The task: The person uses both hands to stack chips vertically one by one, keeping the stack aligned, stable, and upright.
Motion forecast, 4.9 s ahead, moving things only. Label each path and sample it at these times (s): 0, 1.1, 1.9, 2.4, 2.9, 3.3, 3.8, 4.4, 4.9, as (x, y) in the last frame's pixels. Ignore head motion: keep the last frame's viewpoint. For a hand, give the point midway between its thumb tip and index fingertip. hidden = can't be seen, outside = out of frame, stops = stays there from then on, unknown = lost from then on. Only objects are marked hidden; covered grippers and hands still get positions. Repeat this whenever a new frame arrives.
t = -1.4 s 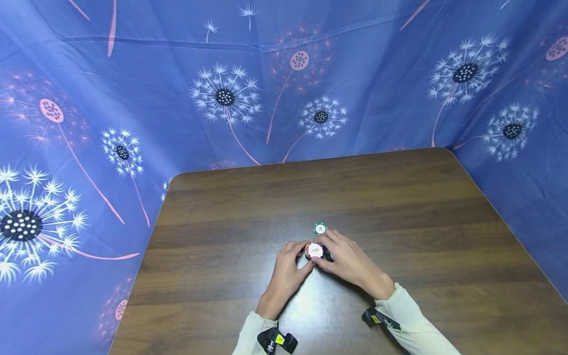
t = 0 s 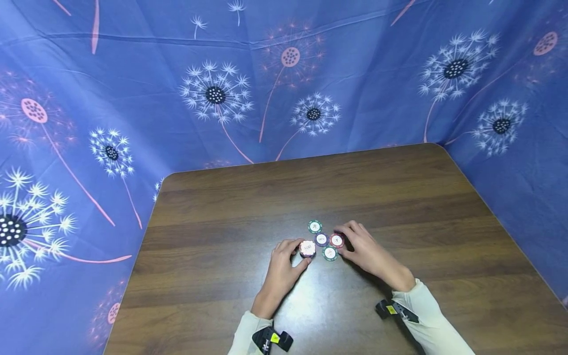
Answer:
red poker chip: (336, 240) (340, 242) (322, 243) (309, 247) stops
right hand: (344, 242) (345, 243) (326, 247) (312, 251) (310, 251) (311, 248) (332, 250) (335, 255) (331, 256)

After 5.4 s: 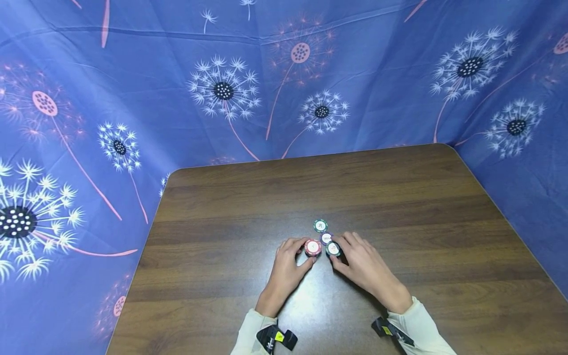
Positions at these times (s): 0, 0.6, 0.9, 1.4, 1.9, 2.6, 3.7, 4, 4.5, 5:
green poker chip: (333, 248) (317, 247) (314, 247) (313, 247) (312, 247) (312, 247) (312, 247) (312, 247) hidden hidden
purple poker chip: (327, 238) (327, 238) (327, 238) (327, 238) (327, 238) (327, 238) (329, 239) (323, 244) (315, 245) (313, 247)
right hand: (338, 250) (322, 248) (318, 249) (316, 250) (320, 242) (332, 240) (333, 240) (325, 246) (318, 248) (317, 250)

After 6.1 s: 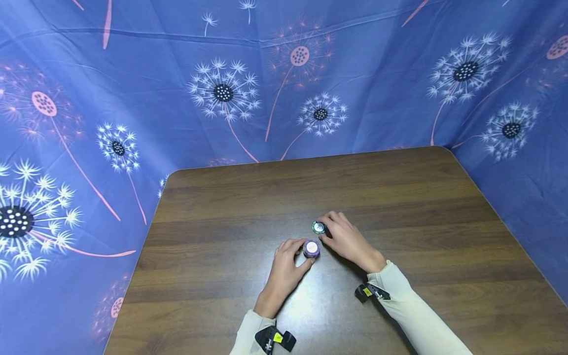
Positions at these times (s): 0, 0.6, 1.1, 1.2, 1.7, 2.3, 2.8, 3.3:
green poker chip: (319, 228) (321, 227) (323, 230) (323, 231) (320, 241) (316, 246) stops
right hand: (324, 229) (324, 228) (327, 231) (326, 232) (323, 241) (319, 249) stops

